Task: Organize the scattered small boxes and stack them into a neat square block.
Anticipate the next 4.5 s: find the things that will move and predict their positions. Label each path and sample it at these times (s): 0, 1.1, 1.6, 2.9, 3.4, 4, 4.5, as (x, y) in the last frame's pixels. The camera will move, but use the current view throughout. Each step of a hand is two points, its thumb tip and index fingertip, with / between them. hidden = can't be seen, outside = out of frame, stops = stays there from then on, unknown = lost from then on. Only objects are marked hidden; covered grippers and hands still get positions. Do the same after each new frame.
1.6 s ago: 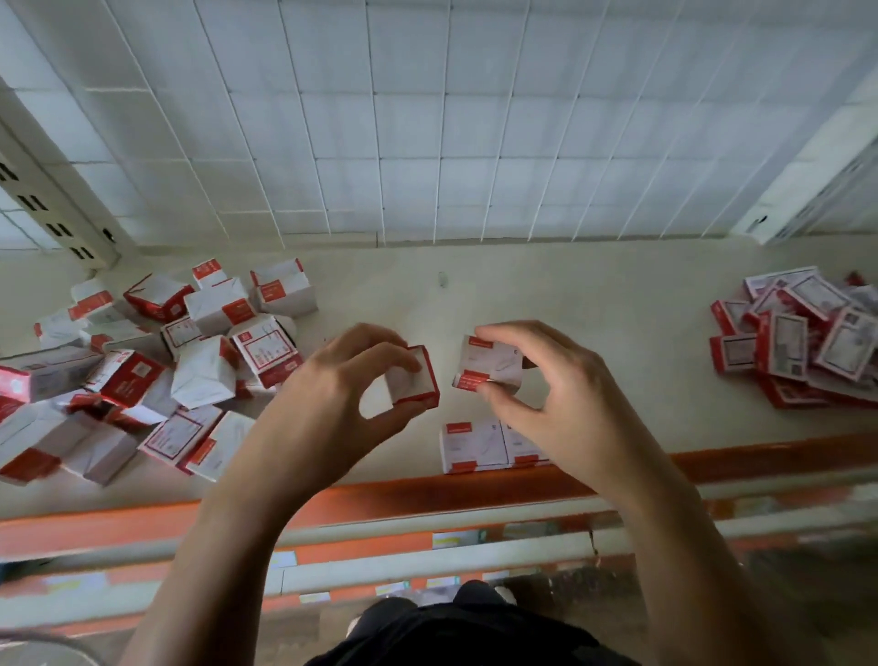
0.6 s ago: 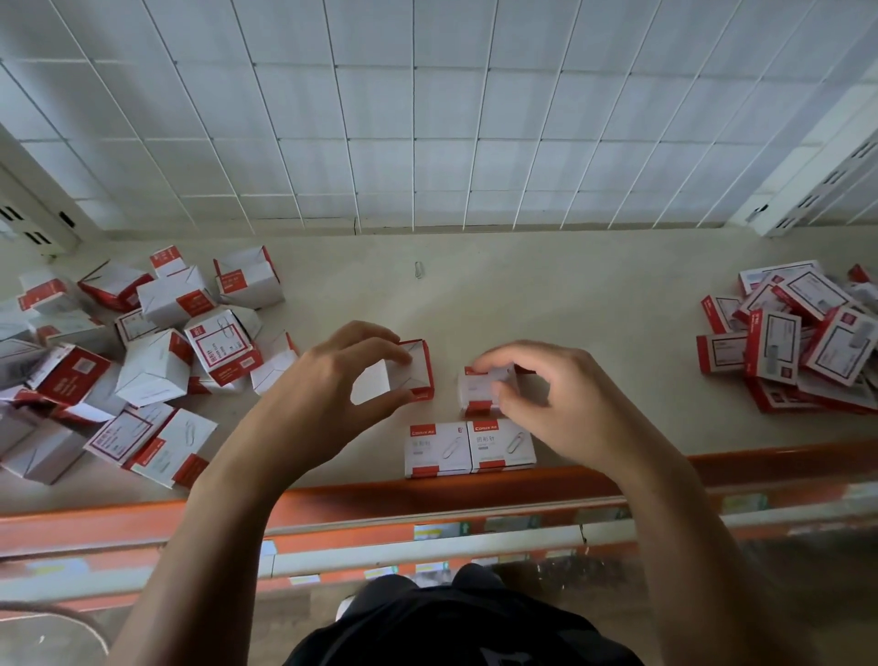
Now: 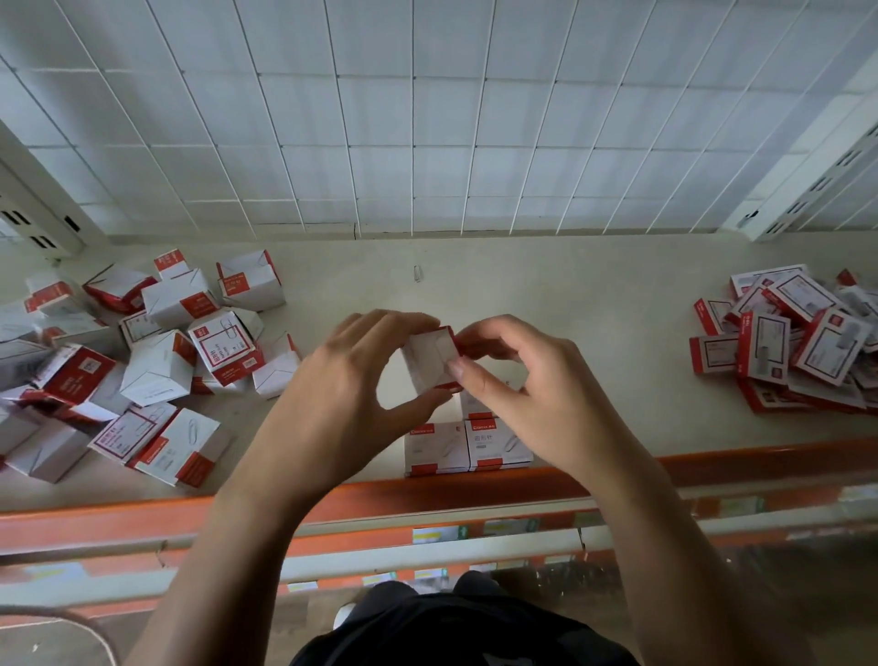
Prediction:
red-bordered paper clip box: (434, 361) (429, 361) (423, 358) (559, 438) stops
red-bordered paper clip box: (226, 346) (226, 346) (226, 346) (226, 346) (226, 346) (226, 344) (253, 352)
left hand: (451, 392)/(433, 328) (435, 405)/(423, 329) (410, 391)/(417, 324) (495, 435)/(491, 423) (299, 447)/(301, 429) (118, 471)/(132, 447) (175, 399)/(160, 341)
right hand: (455, 365)/(455, 343) (458, 375)/(454, 326) (449, 385)/(457, 331) (566, 456)/(553, 421) (343, 397)/(334, 381) (192, 381)/(218, 338) (243, 383)/(233, 331)

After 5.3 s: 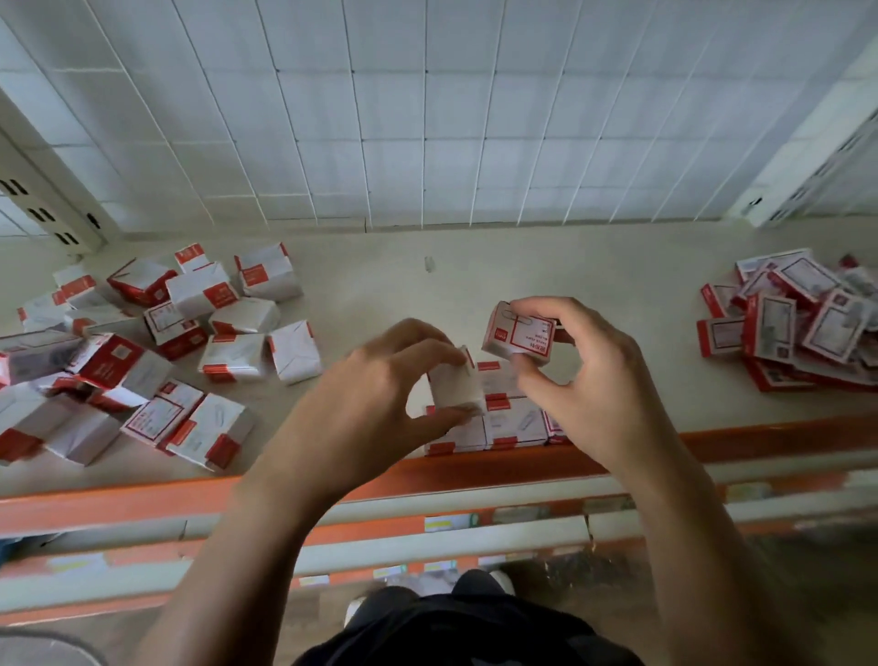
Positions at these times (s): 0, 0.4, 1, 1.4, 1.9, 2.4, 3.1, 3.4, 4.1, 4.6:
red-bordered paper clip box: (520, 334) (547, 345) (551, 350) (558, 336) (557, 352) (549, 375) hidden hidden (478, 382) (478, 382)
white paper clip box with red tabs: (456, 384) (502, 398) (521, 406) (521, 406) (521, 406) (501, 396) (471, 376) (472, 375) (462, 357) (442, 378)
left hand: (478, 410)/(463, 361) (525, 383)/(504, 341) (529, 332)/(532, 309) (550, 367)/(549, 310) (546, 348)/(536, 306) (529, 396)/(510, 350) (484, 421)/(459, 345) (456, 396)/(467, 340) (452, 387)/(447, 322) (398, 393)/(403, 329)
right hand: (514, 360)/(515, 311) (549, 372)/(544, 317) (567, 350)/(555, 310) (579, 353)/(587, 303) (578, 366)/(564, 338) (578, 380)/(555, 374) (481, 405)/(492, 372) (511, 349)/(485, 351) (489, 382)/(479, 319) (461, 387)/(447, 362)

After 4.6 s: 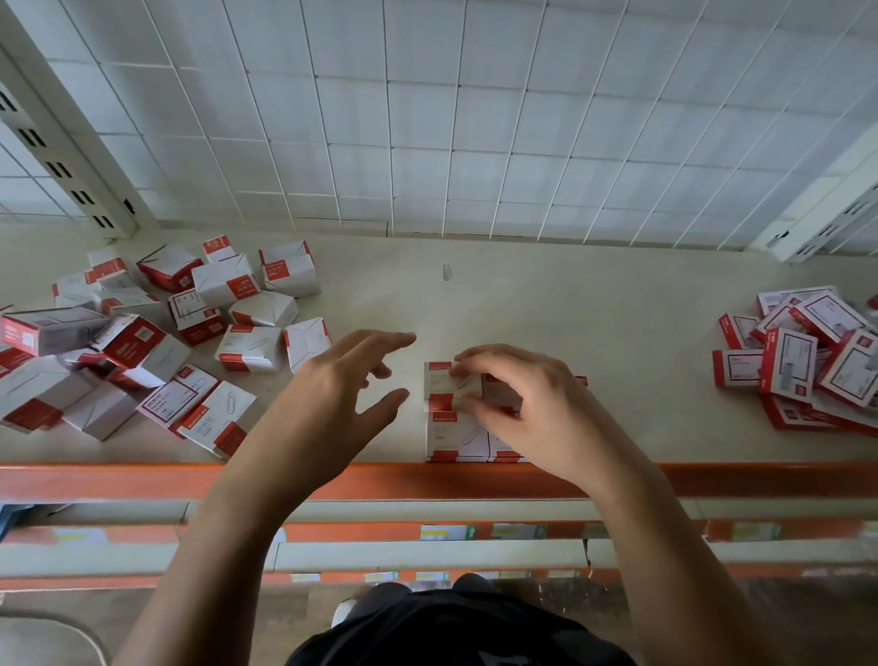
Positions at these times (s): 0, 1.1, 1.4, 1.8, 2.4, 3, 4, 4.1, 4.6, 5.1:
white paper clip box with red tabs: (450, 386) (453, 389) (395, 384) (395, 384) (395, 384) (395, 384) (395, 384) (395, 384) hidden hidden
left hand: (406, 397)/(416, 335) (490, 430)/(490, 411) (446, 431)/(445, 409) (400, 434)/(411, 405) (412, 442)/(424, 417) (427, 446)/(424, 417) (357, 439)/(359, 409) (302, 444)/(304, 414) (212, 457)/(208, 419) (193, 441)/(239, 387)
right hand: (468, 397)/(457, 371) (529, 426)/(518, 375) (487, 423)/(475, 376) (446, 421)/(443, 376) (468, 430)/(479, 384) (481, 424)/(463, 385) (410, 401)/(403, 368) (365, 401)/(358, 369) (288, 383)/(284, 322) (280, 375)/(272, 309)

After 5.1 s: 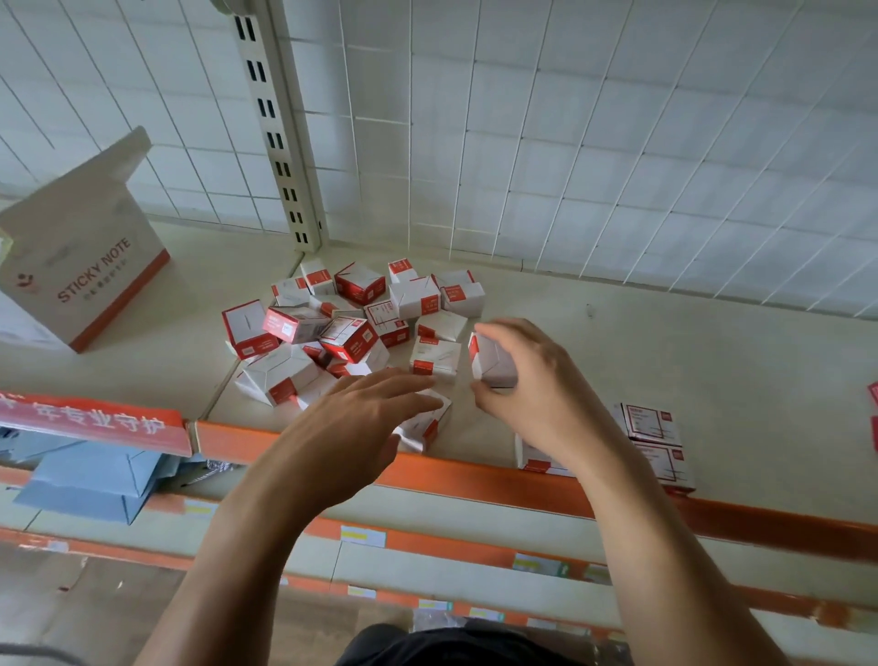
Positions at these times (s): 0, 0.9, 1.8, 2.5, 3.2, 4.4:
white paper clip box with red tabs: (492, 358) (650, 402) (622, 375) (596, 374) (596, 381) hidden
white paper clip box with red tabs: (423, 420) (564, 426) (580, 436) (580, 436) (568, 428) (556, 381)
left hand: (403, 431)/(450, 390) (583, 451)/(586, 404) (605, 395)/(612, 343) (566, 368)/(576, 338) (576, 464)/(564, 395) (547, 404)/(545, 344)
right hand: (479, 384)/(476, 326) (625, 421)/(642, 355) (640, 392)/(639, 347) (605, 392)/(597, 360) (611, 399)/(592, 373) (570, 404)/(570, 371)

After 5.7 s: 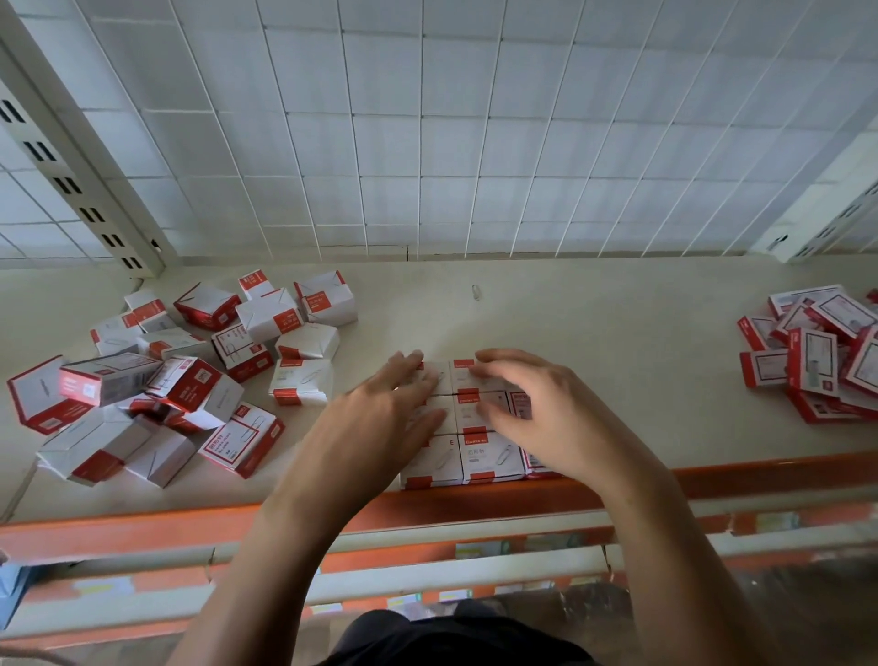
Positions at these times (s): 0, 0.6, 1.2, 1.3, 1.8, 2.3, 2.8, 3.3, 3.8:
red-bordered paper clip box: (182, 382) (182, 382) (174, 381) (181, 381) (192, 367) (317, 352) (517, 361) (520, 376) (541, 353)
red-bordered paper clip box: (108, 378) (108, 378) (108, 378) (108, 378) (110, 378) (219, 364) (446, 393) (463, 402) (465, 396)
left hand: (441, 405)/(441, 364) (284, 432)/(293, 406) (85, 460)/(91, 428) (77, 452)/(80, 418) (109, 394)/(71, 353) (213, 384)/(198, 350) (462, 414)/(446, 379) (516, 405)/(486, 372) (513, 389)/(489, 363)
right hand: (479, 403)/(469, 361) (360, 388)/(348, 349) (169, 400)/(166, 363) (158, 404)/(166, 366) (171, 391)/(180, 361) (313, 376)/(306, 330) (519, 388)/(522, 334) (530, 401)/(525, 345) (553, 373)/(544, 336)

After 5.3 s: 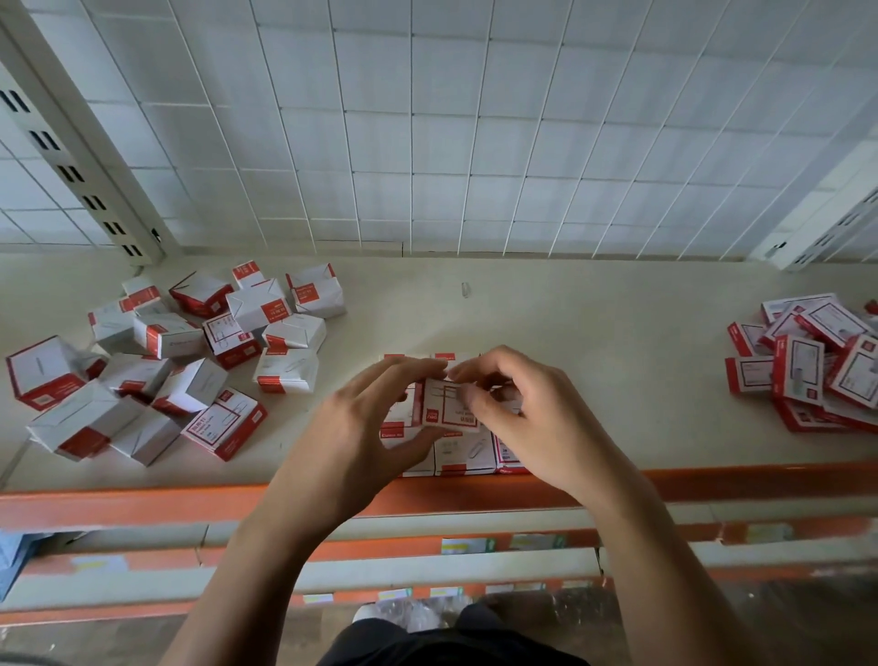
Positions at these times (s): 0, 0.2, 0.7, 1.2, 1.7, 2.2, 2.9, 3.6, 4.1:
red-bordered paper clip box: (447, 405) (463, 399) (480, 359) (494, 340) (502, 329) (500, 333) (507, 330) (491, 339) (477, 346)
left hand: (441, 432)/(445, 367) (454, 419)/(447, 355) (470, 397)/(462, 341) (473, 375)/(473, 314) (456, 349)/(461, 314) (464, 360)/(465, 340) (485, 363)/(491, 345) (410, 394)/(410, 372) (229, 449)/(232, 426)
right hand: (468, 388)/(456, 379) (481, 392)/(481, 382) (489, 379)/(496, 330) (502, 358)/(491, 327) (508, 344)/(495, 323) (514, 343)/(495, 340) (524, 358)/(515, 341) (466, 368)/(454, 340) (324, 395)/(304, 366)

